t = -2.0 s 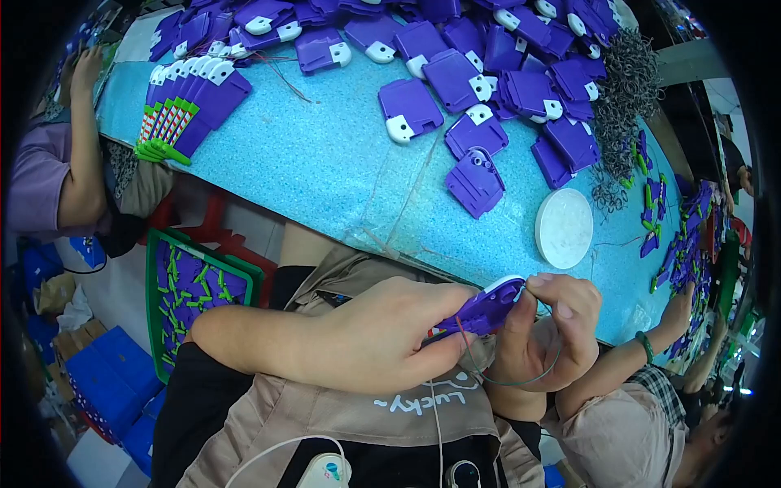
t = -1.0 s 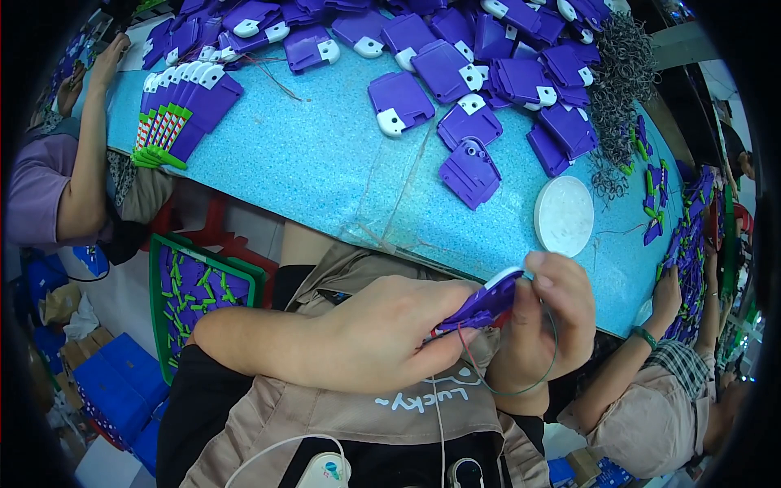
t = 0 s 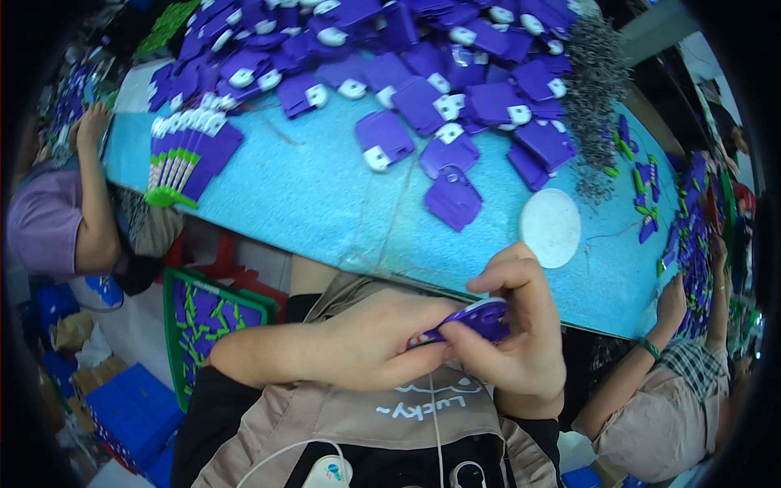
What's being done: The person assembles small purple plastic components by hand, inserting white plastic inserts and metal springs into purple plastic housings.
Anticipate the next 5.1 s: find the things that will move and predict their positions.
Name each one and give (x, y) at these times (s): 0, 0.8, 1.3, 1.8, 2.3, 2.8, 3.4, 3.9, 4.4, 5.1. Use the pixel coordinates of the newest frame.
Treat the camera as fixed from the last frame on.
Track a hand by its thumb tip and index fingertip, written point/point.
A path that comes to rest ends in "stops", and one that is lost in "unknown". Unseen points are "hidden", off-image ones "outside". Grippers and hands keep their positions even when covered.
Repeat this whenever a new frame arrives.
purple housing with striped green-tipped piece and wires: (473, 321) (413, 270) (397, 268) (405, 269) (416, 272) (414, 261) (430, 283) (452, 297) (446, 307) (360, 230)
purple cover half with white tip: (453, 199) (453, 199) (453, 199) (453, 199) (453, 199) (453, 199) (453, 199) (453, 199) (453, 199) (425, 244)
small metal spring: hidden hidden hidden hidden (594, 207) (614, 191) (586, 252) (486, 284) (462, 287) (345, 195)
left hand: (444, 359)/(461, 331) (422, 295)/(431, 272) (406, 292)/(413, 269) (411, 294)/(420, 272) (425, 299)/(431, 276) (420, 281)/(428, 263) (433, 304)/(442, 287) (444, 323)/(450, 312) (441, 336)/(443, 327) (367, 253)/(374, 212)
right hand: (448, 327)/(476, 285) (602, 208)/(606, 199) (620, 195)/(620, 194) (616, 216)/(621, 212) (612, 195)/(607, 188) (623, 187)/(618, 184) (580, 266)/(576, 260) (490, 295)/(493, 283) (466, 288)/(474, 276) (416, 291)/(422, 246)

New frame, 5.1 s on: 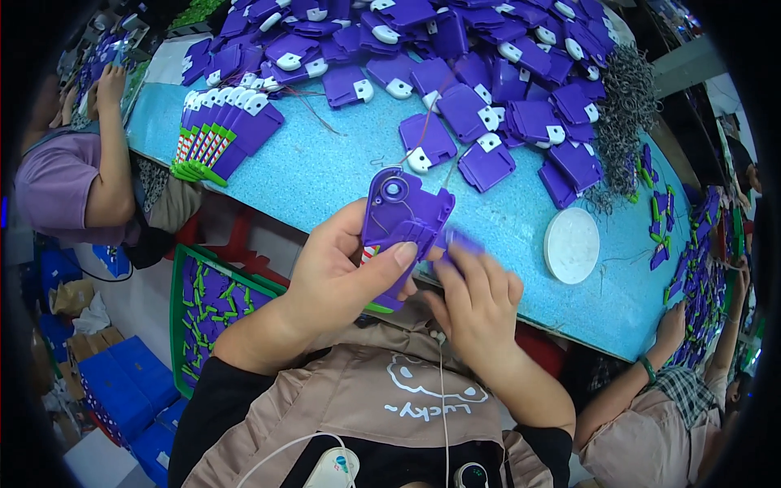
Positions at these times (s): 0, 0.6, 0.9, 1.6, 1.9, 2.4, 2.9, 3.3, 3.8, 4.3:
purple housing with striped green-tipped piece and wires: (402, 226) (468, 287) (477, 299) (464, 300) (459, 289) (455, 294) (265, 121) (253, 131) stops
purple cover half with white tip: (456, 248) (481, 278) (479, 300) (464, 305) (459, 291) (456, 271) (269, 118) (261, 118) stops
purple housing half with white tip: (427, 140) (427, 140) (427, 140) (427, 140) (427, 140) (427, 140) (425, 139) (459, 233) (457, 260) (426, 264)
purple cover half with white tip: hidden hidden hidden hidden hidden hidden hidden hidden (447, 266) (492, 229)
left hand: (409, 249)/(418, 210) (466, 326)/(482, 274) (464, 328)/(476, 292) (451, 331)/(464, 295) (445, 281)/(462, 260) (428, 256)/(463, 255) (278, 114)/(256, 88) (266, 118)/(220, 62) (457, 288)/(454, 214) (424, 270)/(422, 192)
right hand: (442, 292)/(455, 249) (496, 294)/(520, 275) (501, 310)/(513, 291) (459, 328)/(481, 307) (450, 334)/(479, 296) (427, 379)/(492, 227) (399, 229)/(417, 165) (468, 242)/(468, 203) (471, 296)/(477, 274) (658, 250)/(663, 235)

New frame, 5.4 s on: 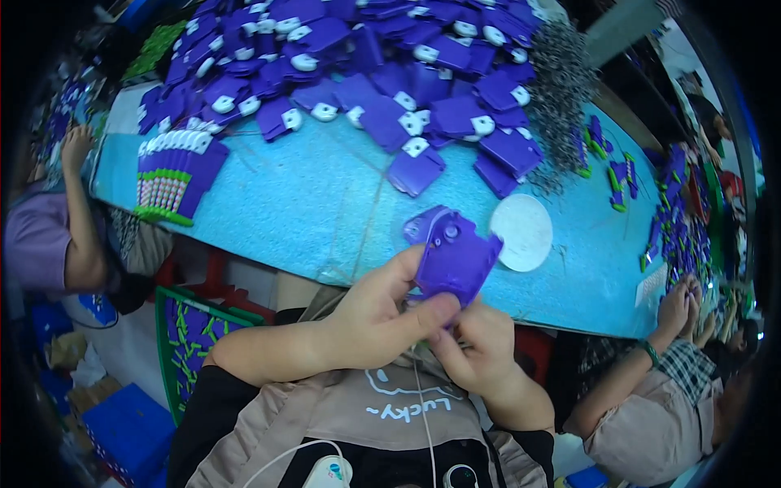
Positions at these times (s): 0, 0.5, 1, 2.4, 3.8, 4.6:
purple housing half with white tip: (458, 259) (431, 386) (430, 319) (410, 313) (388, 278) (426, 307)
purple and green striped piece with wires: (437, 325) (375, 402) (395, 344) (362, 340) (361, 333) (390, 333)
small metal spring: hidden hidden hidden hidden (583, 217) (451, 282)
left hand: (438, 291)/(454, 268) (420, 411)/(444, 399) (424, 360)/(433, 334) (405, 357)/(427, 322) (388, 308)/(398, 283) (423, 339)/(426, 329)
right hand: (447, 327)/(461, 331) (449, 275)/(444, 253) (461, 305)/(482, 302) (484, 291)/(489, 267) (579, 217)/(579, 218) (449, 292)/(463, 280)

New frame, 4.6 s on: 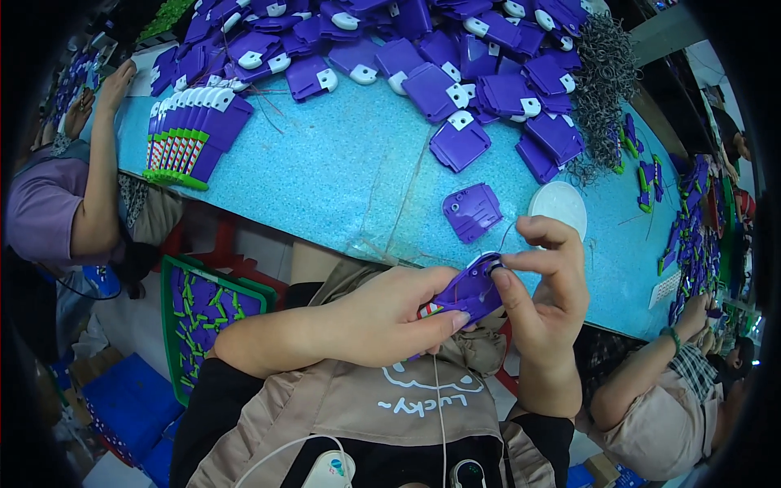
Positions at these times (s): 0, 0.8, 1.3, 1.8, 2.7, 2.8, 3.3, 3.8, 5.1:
purple housing half with white tip: (473, 288) (406, 214) (468, 270) (458, 309) (456, 282) (447, 274) (231, 124) (236, 120) (236, 120)
purple cover half with white tip: (471, 212) (473, 274) (478, 268) (459, 315) (456, 282) (447, 274) (232, 124) stops
purple and green striped piece with wires: (431, 314) (380, 277) hidden hidden (442, 360) (439, 361) (211, 171) stops
small metal spring: (497, 264) (398, 187) hidden hidden hidden hidden hidden hidden hidden
purple housing half with white tip: (460, 142) (460, 142) (460, 142) (460, 142) (460, 142) (460, 142) (442, 191) (410, 228) (457, 244)
purple cover half with white tip: hidden hidden hidden hidden hidden hidden hidden (409, 233) (445, 198)
left hand: (461, 321)/(462, 311) (401, 255)/(417, 224) (463, 305)/(455, 281) (451, 330)/(457, 296) (425, 263)/(460, 256) (411, 241)/(451, 235) (235, 103)/(211, 82) (414, 241)/(416, 198) (446, 247)/(465, 251)
right hand: (493, 274)/(509, 263) (475, 288)/(484, 257) (483, 285)/(500, 259) (443, 333)/(474, 306) (427, 368)/(468, 232) (461, 391)/(472, 214) (430, 231)/(447, 207) (425, 248)/(428, 224) (614, 264)/(616, 248)

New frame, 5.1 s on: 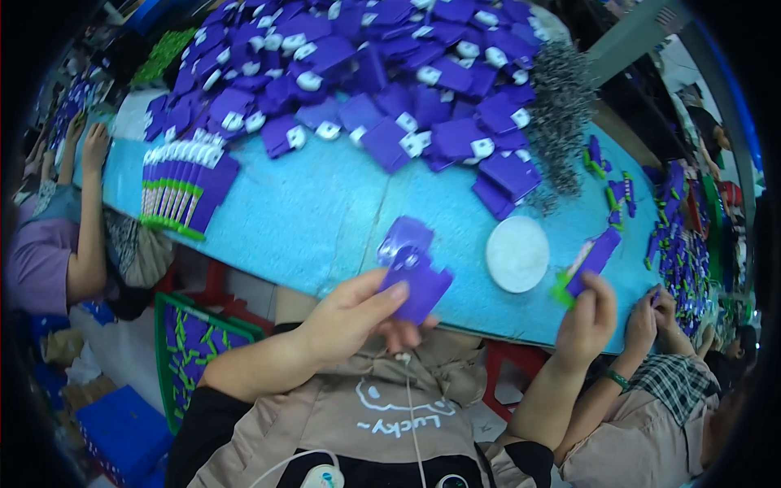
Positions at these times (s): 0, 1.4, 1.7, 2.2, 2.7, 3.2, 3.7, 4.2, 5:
purple housing half with white tip: (415, 285) (416, 338) (418, 335) (417, 333) (417, 335) (422, 356) (415, 307) (407, 301) (399, 292)
purple and green striped piece with wires: (587, 267) (385, 362) (390, 359) (389, 360) (387, 363) (383, 372) (383, 338) (369, 337) (366, 342)
left hand: (403, 288)/(426, 290) (414, 373)/(423, 345) (420, 368)/(423, 345) (413, 367)/(418, 335) (412, 371)/(421, 333) (406, 387)/(422, 359) (405, 345)/(417, 315) (405, 340)/(417, 319) (395, 322)/(406, 301)
right hand: (580, 289)/(580, 273) (453, 319)/(473, 312) (455, 323)/(469, 326) (453, 320)/(473, 321) (453, 322)/(478, 314) (461, 339)/(455, 308) (412, 323)/(423, 311) (523, 233)/(532, 216) (598, 229)/(600, 222)

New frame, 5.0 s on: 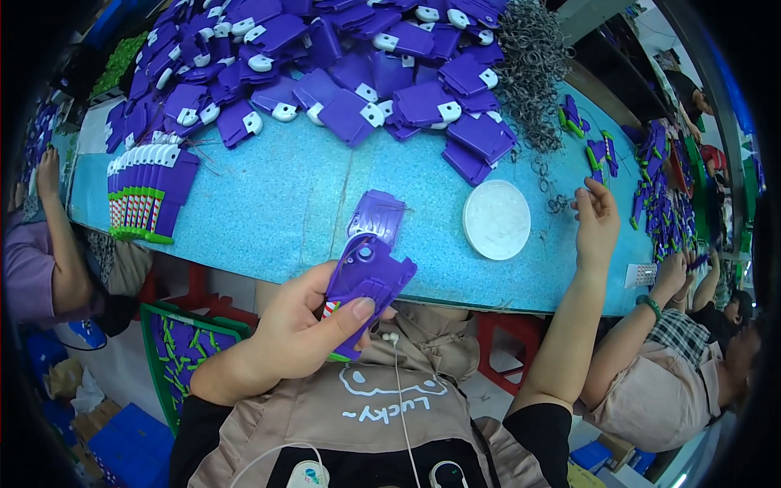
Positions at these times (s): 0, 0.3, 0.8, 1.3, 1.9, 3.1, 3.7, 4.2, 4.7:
purple housing half with white tip: (370, 276) (375, 279) (366, 274) (362, 280) (368, 277) (410, 294) (401, 298) (349, 256) (329, 234)
purple cover half with white tip: (377, 216) (377, 216) (377, 216) (377, 216) (377, 216) (377, 216) (377, 216) (377, 216) (400, 251)
purple and green striped piece with wires: (343, 332) (349, 335) (341, 330) (339, 337) (342, 333) (376, 321) (366, 324) (313, 299) (314, 294)
small metal spring: hidden hidden (564, 193) (570, 186) (576, 176) (428, 272) (423, 280) (348, 231) (323, 209)
left hand: (371, 308)/(381, 284) (375, 308)/(384, 285) (365, 303)/(373, 279) (364, 309)/(374, 287) (369, 308)/(377, 282) (407, 328)/(415, 310) (400, 335)/(399, 323) (344, 302)/(352, 277) (329, 272)/(341, 235)
right hand: (579, 189)/(581, 182) (534, 173)/(538, 164) (567, 177)/(565, 175) (550, 195)/(556, 190) (584, 184)/(576, 177) (436, 280)/(445, 265) (422, 293)/(428, 227) (398, 268)/(398, 213) (397, 299)/(395, 273)

